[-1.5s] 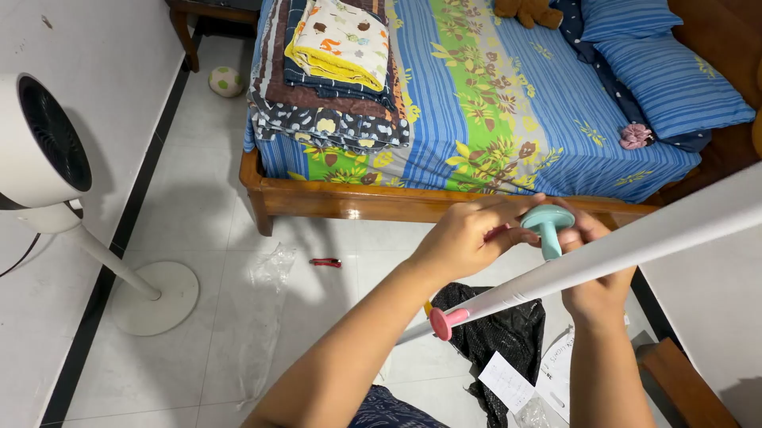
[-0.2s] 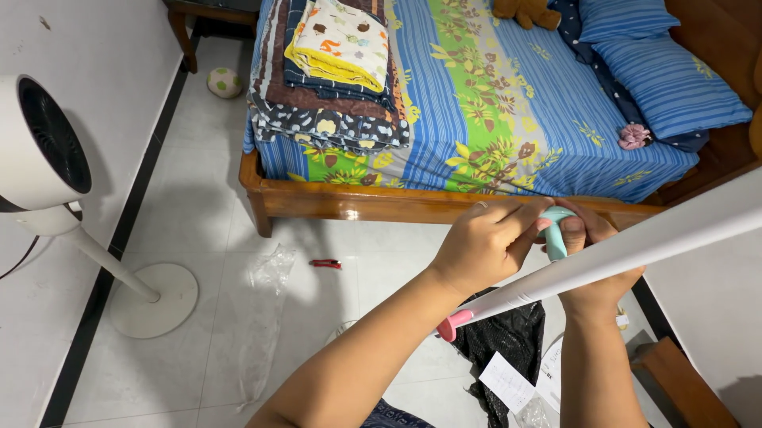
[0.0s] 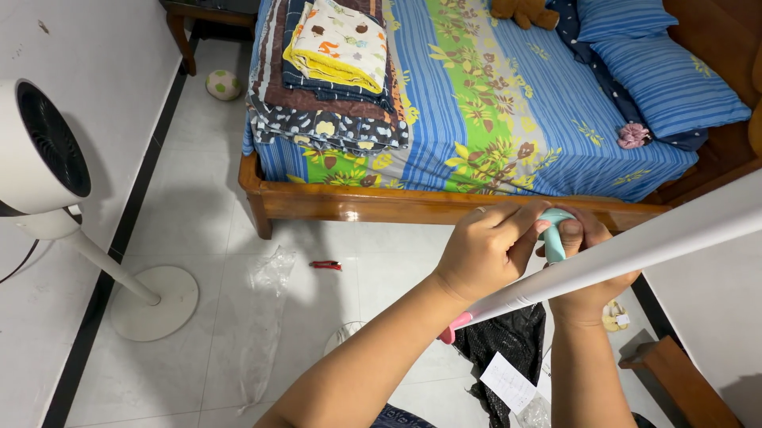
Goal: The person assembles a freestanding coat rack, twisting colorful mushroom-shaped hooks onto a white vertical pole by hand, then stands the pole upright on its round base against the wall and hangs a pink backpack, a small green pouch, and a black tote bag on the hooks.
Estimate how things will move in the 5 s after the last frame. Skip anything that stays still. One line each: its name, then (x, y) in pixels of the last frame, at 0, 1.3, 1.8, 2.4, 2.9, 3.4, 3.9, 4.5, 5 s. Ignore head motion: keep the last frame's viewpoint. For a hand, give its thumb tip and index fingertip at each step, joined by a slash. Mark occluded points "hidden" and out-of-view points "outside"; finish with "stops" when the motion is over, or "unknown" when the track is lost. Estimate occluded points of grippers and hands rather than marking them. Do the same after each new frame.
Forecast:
teal mushroom-shaped hook: (555, 222) (560, 223) (557, 219) (564, 220) (560, 220) (555, 218) (551, 212) (624, 265) (624, 265)
pink hook cap: hidden hidden hidden hidden hidden hidden hidden (423, 212) (433, 282)
yellow hook cap: hidden hidden hidden hidden hidden hidden hidden (431, 236) (436, 307)
left hand: (540, 226)/(545, 202) (534, 233)/(525, 224) (535, 230)/(523, 215) (533, 234)/(525, 217) (534, 235)/(526, 225) (527, 235)/(515, 221) (523, 214)/(518, 208) (390, 180)/(426, 185) (385, 238)/(435, 226)
right hand: (571, 218)/(564, 209) (558, 252)/(554, 226) (548, 231)/(545, 223) (536, 251)/(539, 235) (535, 248)/(542, 232) (558, 238)/(536, 234) (546, 216)/(564, 233) (586, 271)/(583, 262) (458, 296)/(450, 274)

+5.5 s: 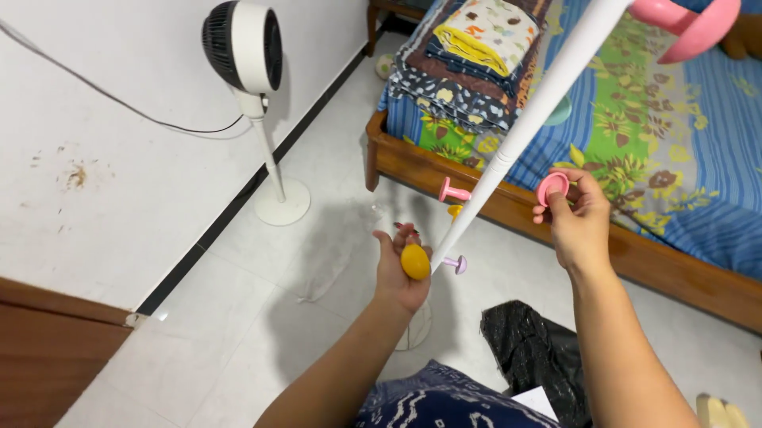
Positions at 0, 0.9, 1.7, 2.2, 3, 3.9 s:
white coat rack pole with round base: (506, 157) (503, 169) (509, 159) (549, 174) (605, 237) (569, 199)
pink hook cap: (552, 189) (519, 179) (516, 190) (542, 212) (562, 218) (536, 207)
yellow hook cap: (414, 262) (453, 272) (462, 257) (466, 248) (484, 291) hidden
left hand: (375, 229)/(408, 228) (478, 242)/(455, 210) (480, 222)/(471, 212) (490, 234)/(514, 226) (526, 285)/(533, 260) (524, 216)/(527, 196)
right hand: (550, 184)/(551, 172) (514, 188)/(502, 173) (485, 187)/(493, 177) (515, 191)/(535, 192) (582, 205)/(566, 204) (554, 210)/(538, 201)

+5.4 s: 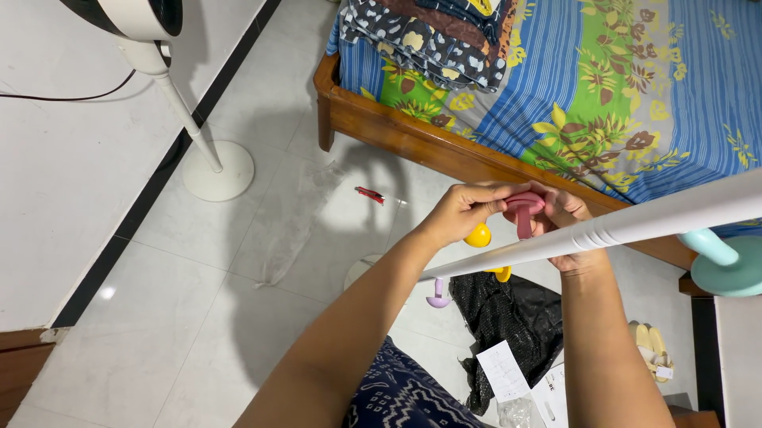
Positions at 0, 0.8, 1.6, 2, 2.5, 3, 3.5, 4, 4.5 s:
left hand: (504, 203)/(516, 190) (510, 205)/(521, 182) (504, 203)/(513, 169) (499, 201)/(509, 174) (504, 201)/(516, 175) (507, 199)/(514, 174) (506, 202)/(517, 174) (505, 203)/(514, 176) (510, 202)/(508, 192)
right hand: (549, 204)/(532, 190) (532, 204)/(534, 186) (532, 208)/(537, 178) (521, 201)/(529, 191) (532, 201)/(530, 190) (528, 189)/(522, 183) (526, 203)/(528, 189) (537, 198)/(529, 188) (533, 194)/(531, 188)

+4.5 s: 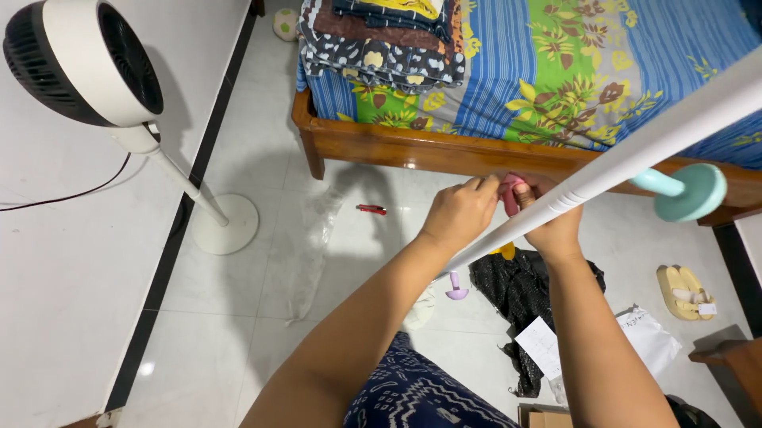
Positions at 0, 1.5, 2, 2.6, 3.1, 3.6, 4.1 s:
pink hook cap: (512, 184) (489, 227) stops
yellow hook cap: hidden (473, 270) (489, 267) (502, 264) (496, 258) (495, 260) (496, 266)
left hand: (496, 196)/(492, 188) (474, 251)/(489, 245) (493, 262)/(512, 256) (491, 257)/(510, 255) (490, 257)/(507, 254) (491, 265)/(503, 259) (487, 267)/(497, 264)
right hand: (514, 184)/(512, 178) (504, 272)/(502, 265) (512, 274)/(516, 267) (502, 276)/(513, 275) (492, 262)/(500, 264) (491, 262)/(502, 264) (494, 272)/(501, 268)

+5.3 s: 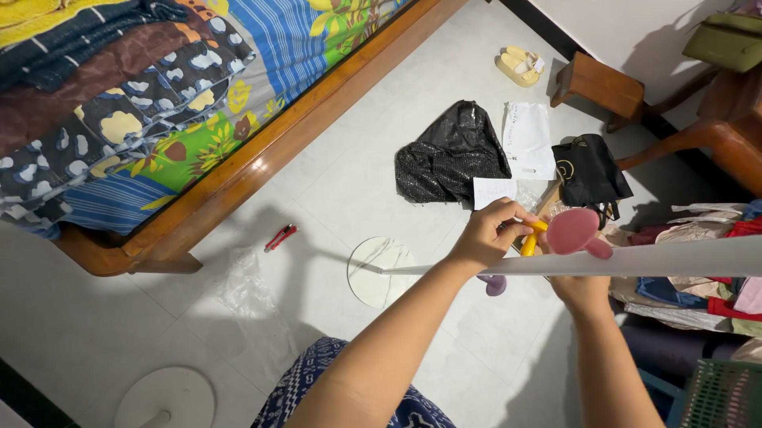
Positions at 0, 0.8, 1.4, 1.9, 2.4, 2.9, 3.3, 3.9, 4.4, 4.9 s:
yellow hook cap: (536, 226) (526, 230) (537, 219) (540, 227) (546, 222) (547, 219) (550, 212) (557, 215) (556, 219) (561, 221)
left hand: (525, 228)/(534, 220) (523, 224)/(542, 215) (523, 232)/(535, 208) (515, 226)/(538, 212) (526, 224)/(545, 205) (524, 227)/(536, 207) (527, 221)/(537, 204) (546, 227)/(556, 214) (545, 230)/(553, 219) (540, 217)/(556, 196)
right hand: (541, 239)/(548, 229) (533, 238)/(537, 241) (536, 240)/(540, 232) (547, 257)/(551, 223) (548, 250)/(555, 216) (546, 243)/(557, 212) (546, 231)/(555, 209) (540, 224)/(549, 212) (534, 232)/(537, 218) (568, 236)/(561, 212)

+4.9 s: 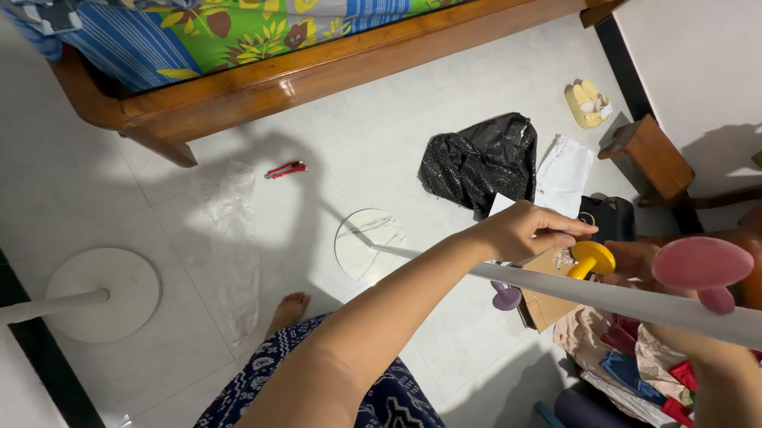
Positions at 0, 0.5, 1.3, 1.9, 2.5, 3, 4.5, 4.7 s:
yellow hook cap: (593, 256) (593, 252) (593, 272) (551, 268) (575, 230) (593, 236) (590, 236) (596, 238)
left hand: (572, 245)/(597, 228) (570, 254)/(598, 234) (556, 266)/(585, 247) (553, 250)/(568, 248) (567, 225)/(578, 216) (611, 245)/(605, 238) (575, 237)/(583, 224) (579, 241)/(591, 232)
right hand: (597, 272)/(596, 246) (589, 267)/(607, 256) (568, 284)/(579, 267) (562, 267)/(567, 267) (570, 243)/(574, 229) (576, 237)/(580, 233) (602, 247)/(611, 237) (606, 249)/(613, 242)

